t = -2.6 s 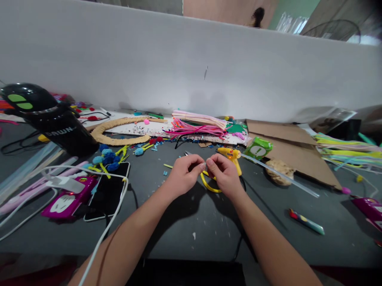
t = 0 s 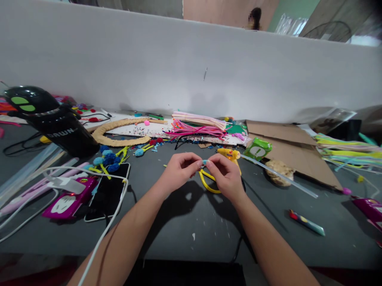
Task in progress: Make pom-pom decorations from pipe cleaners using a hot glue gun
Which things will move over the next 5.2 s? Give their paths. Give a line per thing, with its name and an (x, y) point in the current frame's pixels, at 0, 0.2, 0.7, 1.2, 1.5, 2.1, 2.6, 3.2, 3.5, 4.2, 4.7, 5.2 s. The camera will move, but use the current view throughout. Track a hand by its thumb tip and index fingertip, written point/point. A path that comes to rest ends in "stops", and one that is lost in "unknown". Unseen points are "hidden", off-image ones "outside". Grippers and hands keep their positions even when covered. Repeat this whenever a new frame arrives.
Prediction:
light blue pipe cleaner: (204, 162) (204, 165) (203, 163) (200, 177) (202, 174) (204, 164) (206, 160) (205, 161) (205, 160) (200, 165) (200, 165) (200, 168)
left hand: (205, 163)/(204, 167) (205, 166)/(202, 170) (203, 164)/(202, 169) (202, 177)/(199, 182) (204, 174)/(201, 178) (205, 163)/(203, 167) (206, 163)/(206, 165) (204, 162)/(205, 164) (205, 162)/(204, 164) (193, 166)/(200, 168) (194, 164)/(197, 167) (195, 168)/(199, 171)
right hand: (208, 163)/(207, 168) (206, 166)/(206, 170) (207, 165)/(207, 169) (201, 179)/(204, 185) (203, 177)/(207, 183) (206, 168)/(206, 173) (209, 163)/(208, 169) (207, 165)/(207, 170) (208, 164)/(206, 168) (202, 171)/(201, 171) (204, 170)/(202, 168) (201, 174)/(200, 174)

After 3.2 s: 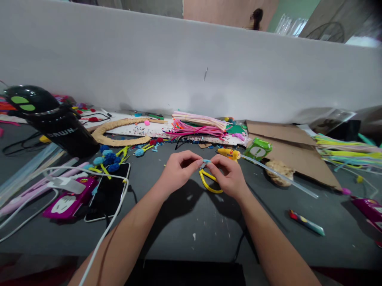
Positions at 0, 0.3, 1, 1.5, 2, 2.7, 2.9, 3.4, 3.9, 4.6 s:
light blue pipe cleaner: (206, 161) (206, 160) (201, 165) (201, 165) (200, 168) (201, 170) (200, 170) (203, 165) stops
left hand: (205, 163)/(206, 164) (205, 162)/(205, 164) (194, 166)/(201, 168) (195, 164)/(198, 167) (195, 168)/(199, 171) (193, 171)/(200, 175) (193, 172)/(200, 176) (201, 167)/(202, 170) (206, 166)/(205, 172) (206, 168)/(206, 173)
right hand: (208, 165)/(208, 170) (208, 165)/(207, 168) (203, 171)/(202, 172) (204, 170)/(202, 169) (201, 174)/(200, 175) (201, 175)/(201, 177) (200, 175)/(203, 179) (204, 167)/(204, 171) (207, 161)/(204, 164) (208, 161)/(205, 165)

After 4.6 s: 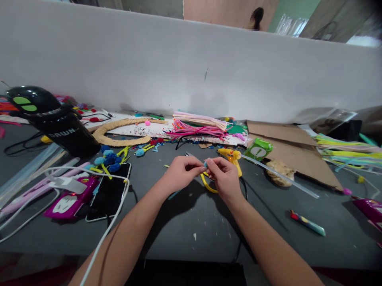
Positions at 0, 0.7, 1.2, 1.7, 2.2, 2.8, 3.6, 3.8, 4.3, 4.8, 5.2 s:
left hand: (207, 168)/(206, 174) (207, 174)/(204, 178) (206, 175)/(203, 179) (204, 175)/(202, 177) (204, 173)/(201, 176) (206, 164)/(203, 169) (202, 164)/(203, 164) (201, 165)/(201, 167) (203, 164)/(203, 167) (201, 164)/(199, 171) (200, 166)/(197, 173)
right hand: (208, 161)/(206, 165) (210, 164)/(213, 176) (208, 165)/(210, 174) (207, 173)/(203, 167) (207, 171)/(205, 168) (206, 166)/(207, 169) (204, 166)/(204, 165) (205, 165)/(206, 165) (205, 166)/(205, 166) (205, 166)/(203, 163) (206, 169)/(203, 169)

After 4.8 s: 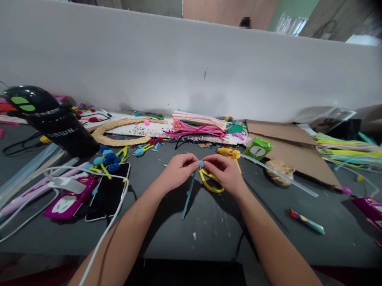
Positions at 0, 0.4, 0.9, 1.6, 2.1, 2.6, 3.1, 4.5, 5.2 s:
light blue pipe cleaner: (201, 164) (201, 168) (201, 164) (200, 166) (198, 160) (198, 162) (196, 166) (199, 166) (196, 176)
left hand: (201, 164)/(198, 170) (199, 166)/(197, 172) (204, 164)/(201, 168) (207, 165)/(203, 168) (201, 157)/(199, 160) (199, 157)/(197, 160) (200, 158)/(198, 162) (200, 168)/(203, 164) (196, 177)/(201, 160)
right hand: (205, 165)/(203, 162) (205, 168)/(202, 168) (206, 162)/(205, 161) (205, 163)/(208, 160) (197, 171)/(199, 165) (203, 171)/(200, 170) (200, 170)/(199, 169) (202, 171)/(200, 171) (200, 178)/(195, 172)

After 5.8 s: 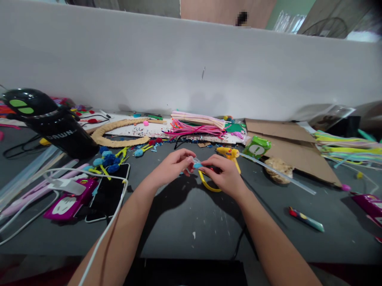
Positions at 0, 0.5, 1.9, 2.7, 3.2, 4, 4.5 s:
left hand: (196, 160)/(197, 159) (200, 164)/(195, 172) (199, 169)/(194, 176) (201, 167)/(198, 173) (202, 167)/(199, 173) (200, 171)/(204, 169) (203, 171)/(205, 166)
right hand: (202, 169)/(200, 167) (201, 171)/(196, 167) (200, 175)/(197, 175) (200, 171)/(200, 176) (201, 173)/(204, 176) stops

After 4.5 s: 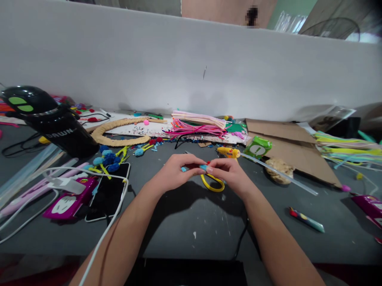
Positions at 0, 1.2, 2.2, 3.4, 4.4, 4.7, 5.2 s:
light blue pipe cleaner: (202, 168) (201, 164) (202, 161) (202, 160) (202, 162) (202, 153) (200, 154)
left hand: (205, 170)/(207, 166) (201, 166)/(204, 164) (203, 161)/(202, 167) (206, 163)/(209, 158) (193, 161)/(200, 160) (195, 157)/(198, 157) (193, 156)/(197, 155)
right hand: (207, 170)/(207, 174) (207, 169)/(201, 165) (205, 167)/(200, 163) (203, 163)/(203, 163) (198, 171)/(199, 175) (209, 157)/(205, 163) (205, 163)/(206, 170)

